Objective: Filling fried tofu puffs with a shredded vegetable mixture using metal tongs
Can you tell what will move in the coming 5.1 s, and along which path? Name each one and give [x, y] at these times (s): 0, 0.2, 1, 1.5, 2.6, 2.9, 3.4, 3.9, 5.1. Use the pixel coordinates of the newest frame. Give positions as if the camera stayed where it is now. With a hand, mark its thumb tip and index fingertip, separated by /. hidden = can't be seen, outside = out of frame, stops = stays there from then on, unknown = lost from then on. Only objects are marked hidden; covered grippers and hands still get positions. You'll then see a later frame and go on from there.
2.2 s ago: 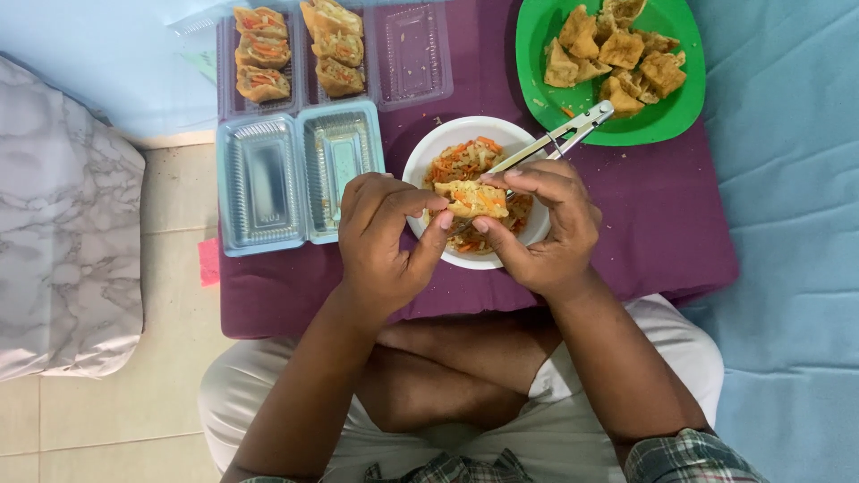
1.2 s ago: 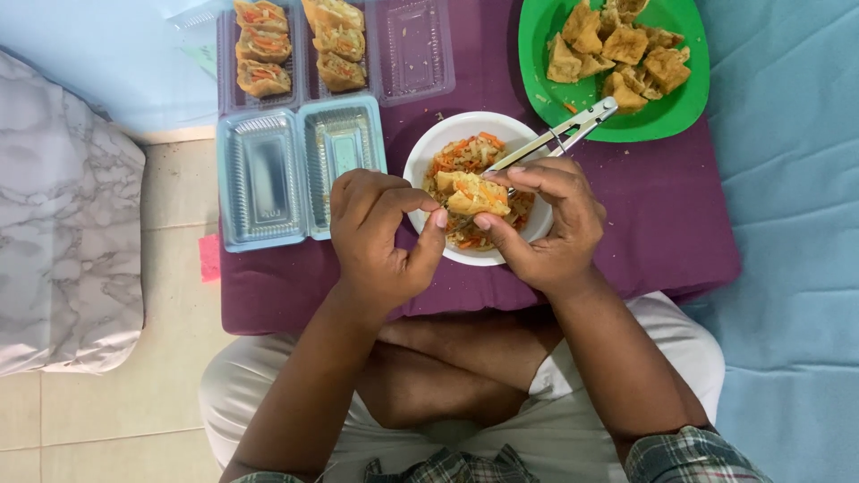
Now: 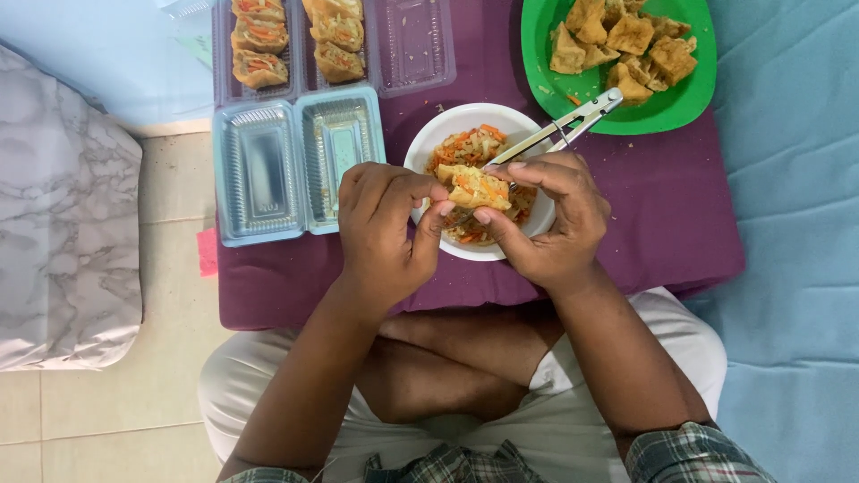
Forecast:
stuffed fried tofu puff: [475, 188] [474, 187] [472, 183] [486, 173] [479, 192] [477, 194] [491, 181] [486, 188] [483, 188]
left hand: [445, 195]/[443, 192] [442, 192]/[439, 190] [445, 195]/[439, 185] [433, 188]/[427, 185] [439, 186]/[446, 175] [439, 187]/[443, 178] [451, 190]/[451, 172] stops
right hand: [473, 204]/[513, 171] [473, 207]/[512, 176] [472, 203]/[512, 176] [490, 197]/[534, 162] [485, 205]/[523, 161] [482, 204]/[517, 166] [499, 202]/[545, 153] [493, 207]/[537, 159] [494, 203]/[530, 163]

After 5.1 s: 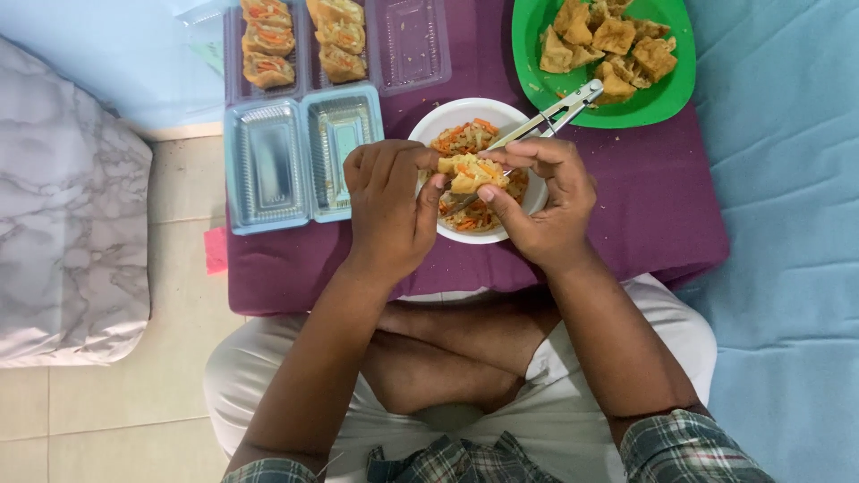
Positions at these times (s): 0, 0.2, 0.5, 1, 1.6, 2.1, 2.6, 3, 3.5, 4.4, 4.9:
stuffed fried tofu puff: [472, 173] [473, 177] [475, 179] [468, 183] [469, 183] [472, 180] [472, 181] [474, 171] [467, 172] [448, 165] [422, 152]
left hand: [436, 173]/[442, 161] [438, 177]/[442, 165] [438, 177]/[441, 164] [439, 173]/[439, 170] [436, 172]/[438, 167] [441, 168]/[439, 159] [434, 167]/[436, 167] [467, 194]/[436, 140] [459, 183]/[444, 151] [439, 181]/[419, 158] [416, 170]/[395, 141]
right hand: [483, 188]/[515, 150] [480, 191]/[514, 152] [483, 189]/[513, 155] [474, 191]/[502, 159] [473, 191]/[502, 160] [477, 189]/[506, 158] [477, 190]/[505, 158] [480, 188]/[512, 157] [479, 183]/[511, 148] [565, 139]/[642, 99] [564, 149]/[589, 87]

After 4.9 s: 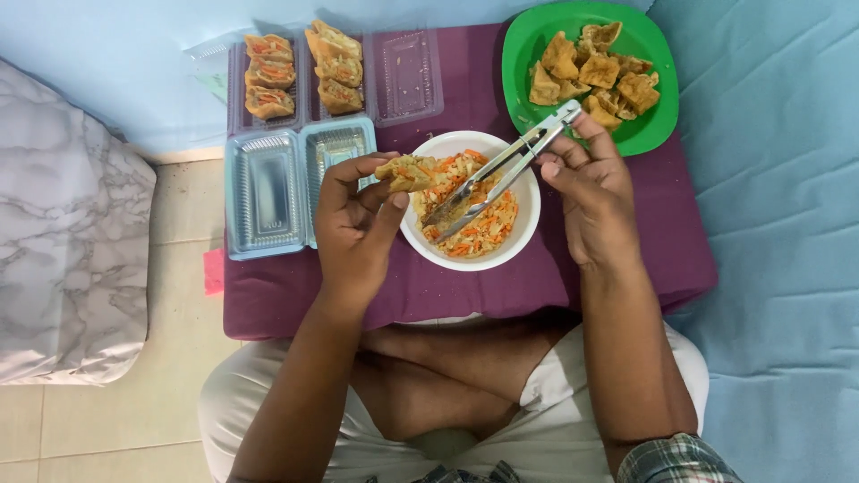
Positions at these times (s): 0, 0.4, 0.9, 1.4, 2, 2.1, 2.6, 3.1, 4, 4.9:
stuffed fried tofu puff: [407, 174] [401, 172] [402, 171] [418, 181] [423, 179] [421, 180] [421, 184] [420, 187] [407, 175] [405, 177]
metal tongs: [502, 169] [517, 197] [605, 196] [583, 223] [553, 241] [540, 248] [483, 272] [470, 276] [500, 282] [601, 169]
left hand: [401, 192]/[380, 164] [388, 191]/[373, 153] [372, 187]/[380, 151] [394, 201]/[391, 171] [410, 201]/[402, 174] [412, 201]/[404, 176] [427, 210]/[415, 184] [427, 209]/[416, 186] [407, 197]/[391, 180] [385, 194]/[383, 163]
right hand: [547, 169]/[570, 110] [501, 227]/[510, 172] [586, 202]/[646, 182] [567, 221]/[626, 216] [528, 240]/[585, 244] [517, 248]/[566, 256] [467, 281]/[496, 283] [471, 342]/[477, 295] [488, 296]/[519, 295] [622, 173]/[655, 144]

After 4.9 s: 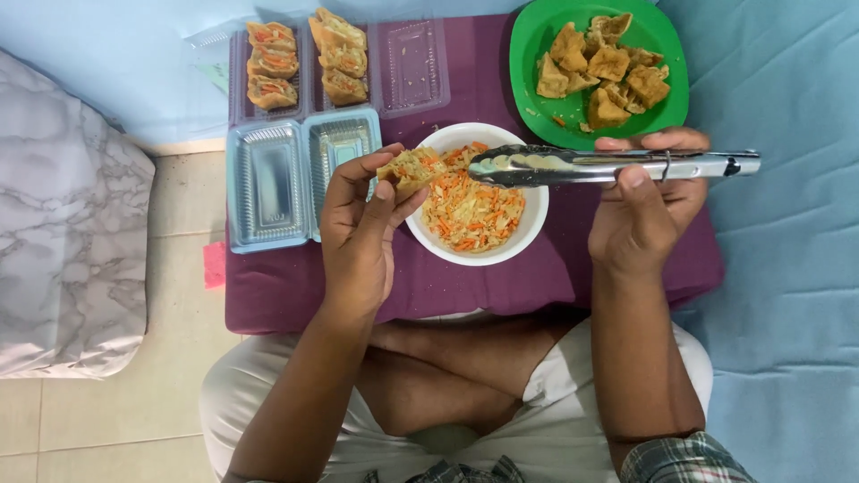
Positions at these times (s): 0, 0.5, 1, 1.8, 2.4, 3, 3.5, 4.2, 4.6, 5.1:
stuffed fried tofu puff: [408, 173] [420, 180] [428, 183] [428, 185] [413, 180] [428, 197] [422, 196] [422, 214] [433, 191] [440, 209]
metal tongs: [611, 166] [587, 163] [561, 165] [567, 168] [582, 160] [546, 181] [506, 172] stops
left hand: [388, 190]/[386, 159] [408, 199]/[394, 166] [419, 204]/[406, 172] [425, 206]/[408, 175] [421, 204]/[391, 169] [435, 218]/[405, 189] [421, 212]/[391, 185] [421, 229]/[397, 190] [419, 219]/[389, 160] [418, 228]/[400, 179]
right hand: [629, 171]/[663, 142] [629, 154]/[637, 140] [602, 156]/[609, 152] [609, 159]/[615, 156] [582, 161]/[629, 137] [557, 151]/[614, 129] [602, 157]/[666, 150] [438, 249]/[425, 191] [449, 224]/[439, 180] [462, 236]/[449, 204]

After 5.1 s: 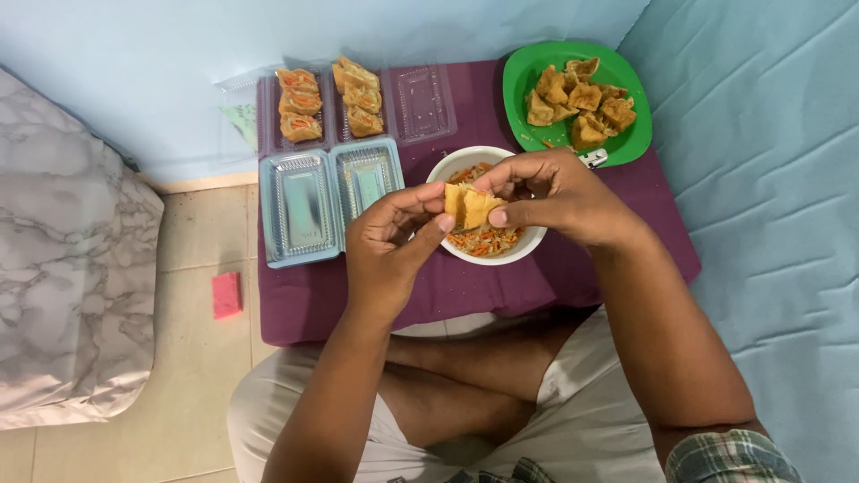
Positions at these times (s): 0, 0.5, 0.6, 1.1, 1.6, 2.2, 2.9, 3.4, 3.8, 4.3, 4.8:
stuffed fried tofu puff: [471, 207] [475, 176] [470, 171] [406, 63] [405, 64] [406, 72] stops
left hand: [455, 221]/[438, 184] [430, 197]/[426, 161] [420, 183]/[418, 152] [372, 44]/[371, 52] outside/[369, 42] [410, 56]/[385, 60] [488, 266]/[452, 198] [484, 278]/[442, 218] [491, 286]/[454, 226] [486, 282]/[448, 221] [490, 282]/[444, 216]
right hand: [491, 225]/[478, 203] [491, 202]/[485, 172] [482, 188]/[478, 157] [422, 83]/[422, 62] [425, 64]/[416, 52] [439, 126]/[413, 49] [493, 260]/[521, 194] [497, 278]/[527, 211] [492, 281]/[522, 215] [487, 282]/[518, 215] [486, 274]/[510, 213]

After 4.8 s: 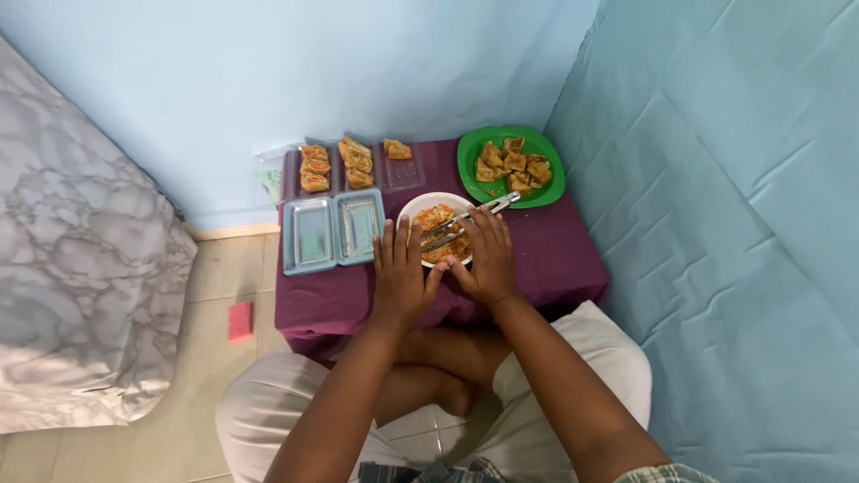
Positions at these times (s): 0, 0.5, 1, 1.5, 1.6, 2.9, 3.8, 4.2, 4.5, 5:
metal tongs: [467, 219] [467, 219] [467, 219] [467, 219] [467, 219] [477, 227] [490, 225] [469, 239] [471, 228] [475, 231]
left hand: [447, 262]/[418, 220] [454, 262]/[426, 216] [450, 260]/[422, 216] [443, 253]/[412, 213] [443, 253]/[412, 214] [430, 248]/[406, 208] [426, 246]/[405, 210] stops
right hand: [444, 256]/[458, 219] [445, 249]/[457, 213] [455, 250]/[468, 215] [463, 247]/[481, 213] [464, 246]/[485, 213] [487, 217]/[493, 208] [491, 219]/[502, 211] [473, 226]/[482, 218] [474, 219]/[482, 212] [488, 221]/[490, 213]

